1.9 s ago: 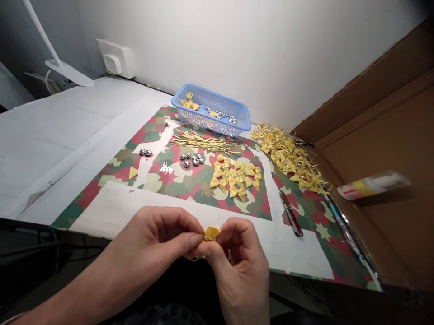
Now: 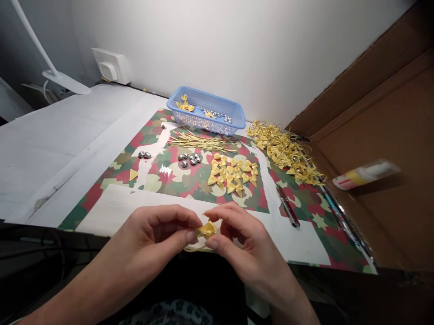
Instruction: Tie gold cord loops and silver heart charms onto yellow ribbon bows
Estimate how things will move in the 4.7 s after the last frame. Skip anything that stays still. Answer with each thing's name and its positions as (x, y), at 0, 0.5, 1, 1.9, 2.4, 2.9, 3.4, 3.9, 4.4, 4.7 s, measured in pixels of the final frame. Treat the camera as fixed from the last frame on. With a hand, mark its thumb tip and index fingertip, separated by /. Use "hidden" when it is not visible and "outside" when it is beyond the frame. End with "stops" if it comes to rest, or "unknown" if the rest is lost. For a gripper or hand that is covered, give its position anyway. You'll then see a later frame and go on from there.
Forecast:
yellow ribbon bow with gold cord loop: (207, 231) (199, 221) (201, 218) (203, 216) (201, 214) (202, 215) (200, 218) (196, 220) (200, 217) (203, 213)
needle with yellow thread: (212, 223) (212, 227) (220, 209) (217, 221) (216, 229) (173, 256) (178, 253) (181, 249) stops
left hand: (203, 227)/(203, 234) (196, 220)/(193, 224) (193, 219)/(193, 221) (190, 208)/(190, 195) (191, 217)/(193, 219) (204, 208)/(196, 198) (195, 209)/(191, 220) (199, 204)/(192, 222) (199, 204)/(196, 220) (201, 207)/(196, 224)
right hand: (206, 234)/(200, 223) (213, 221)/(209, 218) (211, 230)/(203, 235) (213, 211)/(213, 229) (239, 218)/(229, 196) (199, 236)/(179, 252) (218, 210)/(204, 212) (215, 212)/(203, 219) (222, 213)/(212, 224) (216, 218)/(205, 226)

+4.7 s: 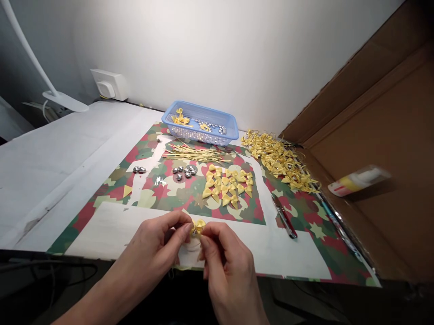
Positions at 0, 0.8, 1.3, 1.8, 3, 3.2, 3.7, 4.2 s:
yellow ribbon bow with gold cord loop: (197, 228) (195, 222) (191, 230) (190, 228) (212, 230) (213, 235) (187, 247) (178, 279)
needle with yellow thread: (175, 271) (169, 269) (169, 270) hidden (198, 233) (192, 237) (201, 235) (190, 256)
left hand: (195, 223)/(190, 240) (194, 215)/(188, 236) (192, 216)/(185, 233) (194, 225)/(191, 235) (189, 224)/(185, 241) (166, 223)/(155, 240) (169, 233)/(142, 260) (170, 274)/(162, 304)
right hand: (210, 234)/(199, 243) (207, 226)/(196, 234) (206, 226)/(193, 235) (201, 223)/(189, 227) (233, 199)/(231, 206) (230, 208)/(227, 212) (212, 213)/(208, 221) (199, 228)/(192, 236)

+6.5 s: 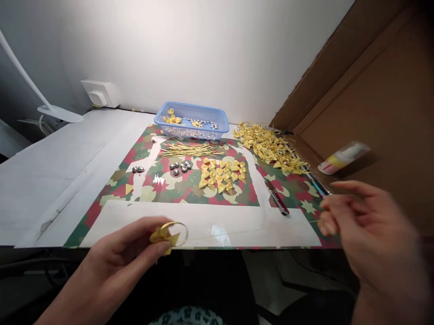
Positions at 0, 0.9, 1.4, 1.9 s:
yellow ribbon bow with gold cord loop: (165, 237) (196, 230) stops
metal thread snips: (277, 197) (299, 175) (218, 222) (211, 226)
left hand: (172, 239)/(172, 227) (200, 233)/(201, 221) (202, 229)/(205, 219) (203, 230)/(206, 216)

